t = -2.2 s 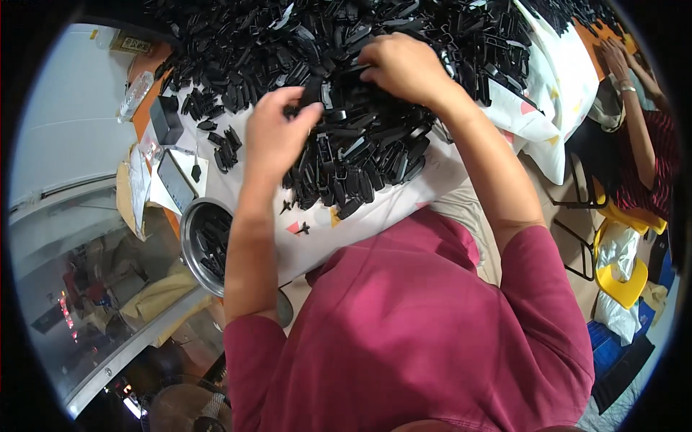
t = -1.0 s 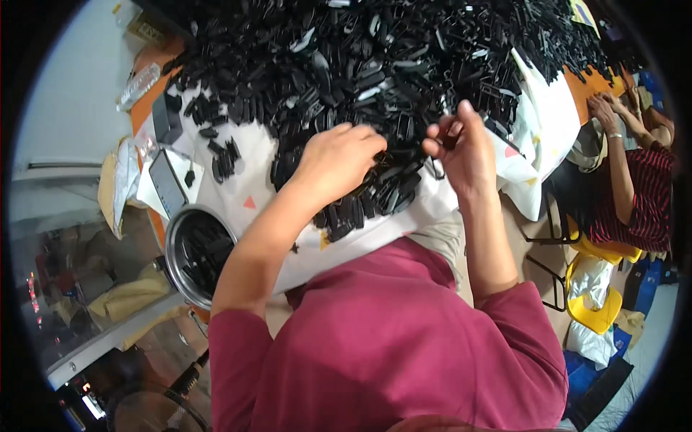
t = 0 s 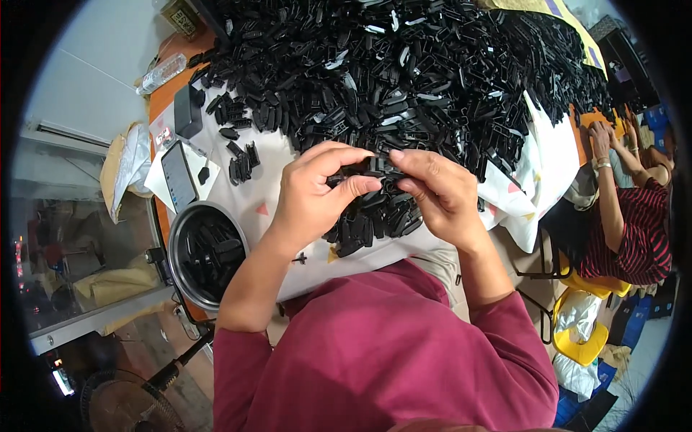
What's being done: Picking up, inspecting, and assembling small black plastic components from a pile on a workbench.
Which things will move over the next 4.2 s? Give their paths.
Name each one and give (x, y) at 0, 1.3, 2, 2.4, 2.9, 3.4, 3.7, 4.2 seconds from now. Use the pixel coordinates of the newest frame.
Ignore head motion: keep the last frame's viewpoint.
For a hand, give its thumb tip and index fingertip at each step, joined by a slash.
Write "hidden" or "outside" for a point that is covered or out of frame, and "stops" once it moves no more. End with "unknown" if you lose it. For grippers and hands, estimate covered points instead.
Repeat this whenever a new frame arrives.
black plastic shell: (370, 166) hidden (342, 177) (346, 187) (351, 200) hidden hidden hidden
black plastic shell: hidden hidden (361, 134) (370, 142) (371, 163) hidden hidden hidden
black plastic frame piece: hidden hidden hidden hidden hidden hidden (418, 106) (399, 134)
left hand: (377, 184)/(367, 156) (354, 115)/(369, 107) (365, 144)/(363, 126) (371, 154)/(367, 131) (359, 160)/(366, 145) (211, 220)/(198, 204) (367, 129)/(370, 112) (380, 146)/(381, 122)
right hand: (405, 177)/(399, 153) (394, 136)/(393, 123) (383, 145)/(378, 126) (407, 158)/(392, 132) (370, 182)/(373, 170) (400, 108)/(400, 101) (418, 100)/(418, 91) (410, 139)/(399, 120)

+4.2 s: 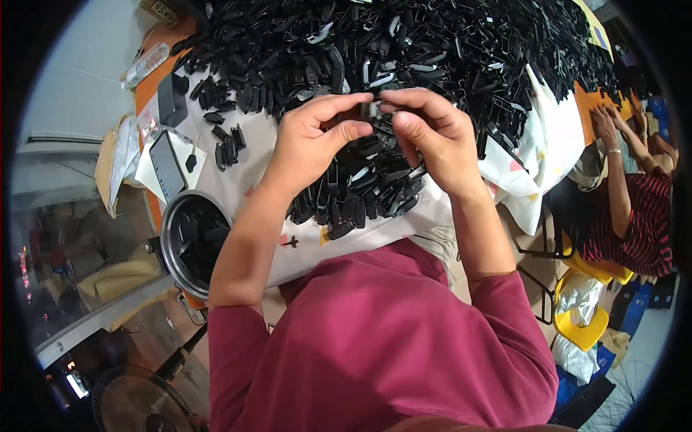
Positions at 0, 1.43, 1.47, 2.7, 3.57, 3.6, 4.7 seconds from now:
black plastic shell: (368, 111) (325, 136) (312, 131) hidden hidden hidden hidden
black plastic shell: hidden hidden hidden (360, 123) (251, 119) (258, 110) hidden
left hand: (366, 123)/(366, 98) (310, 119)/(318, 111) (300, 112)/(308, 106) (361, 137)/(353, 109) (268, 100)/(269, 99) (276, 98)/(275, 96) (315, 128)/(305, 101)
right hand: (398, 116)/(385, 95) (373, 114)/(376, 99) (378, 101)/(382, 88) (389, 138)/(382, 109) (387, 81)/(385, 67) (386, 77)/(382, 63) (344, 122)/(337, 98)

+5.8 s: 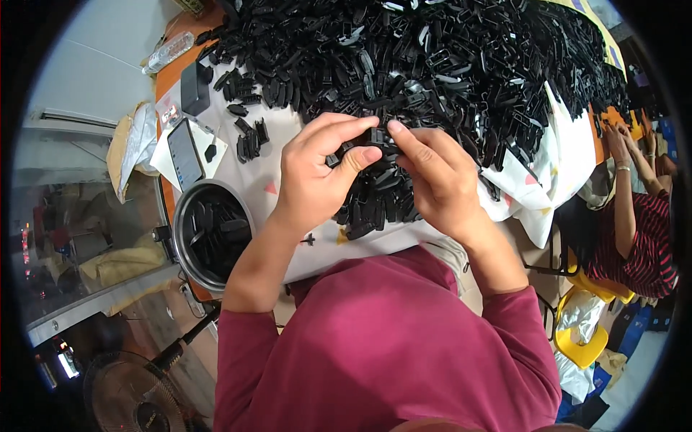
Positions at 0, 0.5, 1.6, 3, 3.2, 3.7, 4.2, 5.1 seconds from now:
black plastic shell: (374, 138) (346, 169) hidden hidden hidden hidden hidden hidden
black plastic shell: hidden hidden hidden (382, 129) (385, 138) (368, 148) hidden hidden
left hand: (379, 150)/(373, 120) (317, 171)/(333, 147) (337, 99)/(323, 86) (376, 143)/(372, 119) (372, 149)/(379, 122) (345, 143)/(355, 133) (336, 101)/(320, 95) (374, 152)/(365, 116)
right hand: (408, 158)/(393, 124) (354, 192)/(355, 175) (379, 113)/(385, 101) (411, 124)/(406, 128) (408, 132)/(409, 143) (374, 165)/(380, 154) (446, 88)/(447, 82) (397, 142)/(386, 110)

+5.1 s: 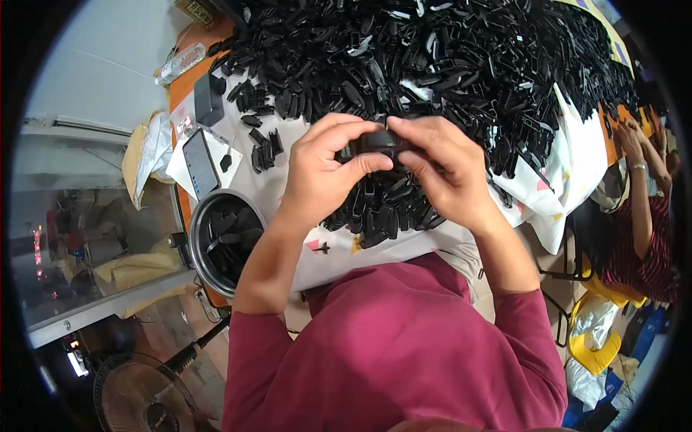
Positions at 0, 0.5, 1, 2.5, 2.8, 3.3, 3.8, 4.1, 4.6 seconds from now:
black plastic shell: (374, 144) (388, 147) (396, 156) hidden hidden hidden hidden hidden hidden
black plastic frame piece: (398, 145) (431, 136) (415, 158) hidden hidden hidden hidden hidden hidden
black plastic shell: hidden hidden hidden hidden hidden (381, 123) (398, 134) (402, 135) (411, 142)
black plastic frame piece: hidden hidden hidden (439, 82) (436, 99) (398, 129) (419, 132) (416, 144) (426, 144)
left hand: (385, 163)/(374, 128) (396, 174)/(384, 134) (400, 178)/(395, 140) (350, 100)/(336, 96) (346, 100)/(338, 96) (384, 138)/(379, 106) (397, 144)/(395, 114) (404, 147)/(404, 122) (405, 157)/(403, 130)
right hand: (406, 153)/(394, 123) (433, 155)/(443, 152) (424, 179)/(424, 147) (435, 91)/(444, 81) (434, 99)/(445, 85) (414, 140)/(411, 111) (423, 145)/(425, 119) (426, 155)/(425, 126) (428, 159)/(432, 130)

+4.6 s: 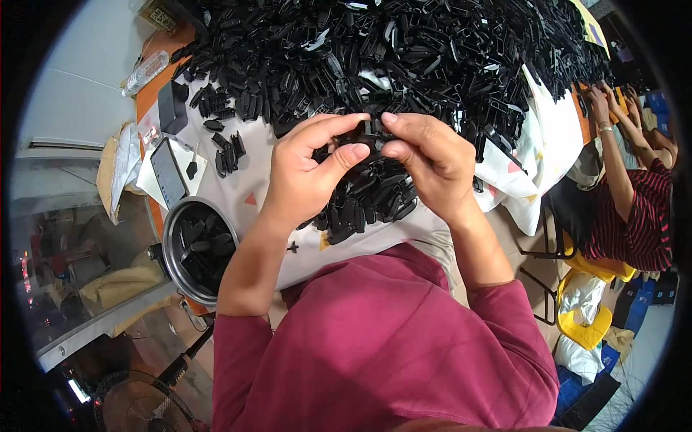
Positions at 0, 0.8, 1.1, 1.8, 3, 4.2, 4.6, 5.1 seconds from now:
black plastic shell: (368, 133) (289, 179) hidden hidden hidden hidden hidden hidden
black plastic frame piece: hidden hidden hidden (410, 85) (366, 127) hidden hidden hidden
black plastic frame piece: hidden hidden hidden hidden hidden (427, 73) (397, 98) (398, 88)
left hand: (362, 149)/(359, 121) (272, 186)/(275, 166) (211, 227)/(183, 220) (310, 91)/(297, 90) (353, 144)/(346, 114) (329, 89)/(326, 86) (345, 94)/(327, 94) (345, 104)/(336, 91)
right hand: (386, 149)/(389, 119) (355, 149)/(349, 123) (390, 68)/(398, 59) (402, 95)/(403, 80) (386, 136)/(369, 113) (424, 80)/(430, 66) (405, 97)/(404, 86) (399, 97)/(400, 71)

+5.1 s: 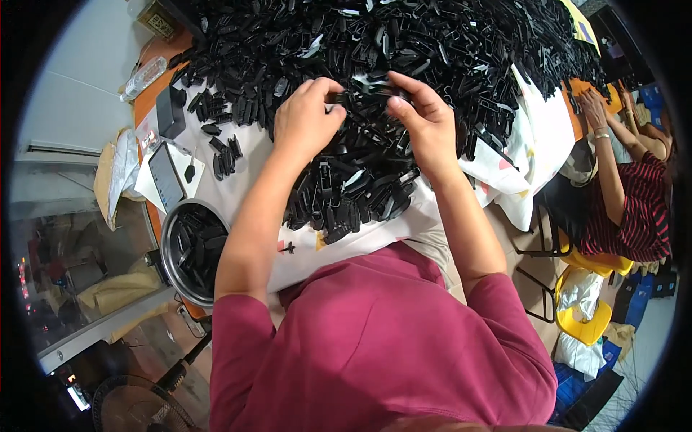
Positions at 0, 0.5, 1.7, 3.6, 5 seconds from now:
black plastic shell: (336, 99) (343, 111) hidden hidden hidden
black plastic frame piece: (389, 91) (360, 112) hidden hidden hidden
left hand: (339, 108)/(330, 96) (346, 128)/(339, 100) (312, 89)/(306, 87) (353, 132)/(350, 104) (309, 88)/(311, 97)
right hand: (390, 100)/(390, 75) (381, 123)/(364, 95) (372, 104)/(370, 92) (389, 130)/(379, 108) (398, 110)/(394, 99)

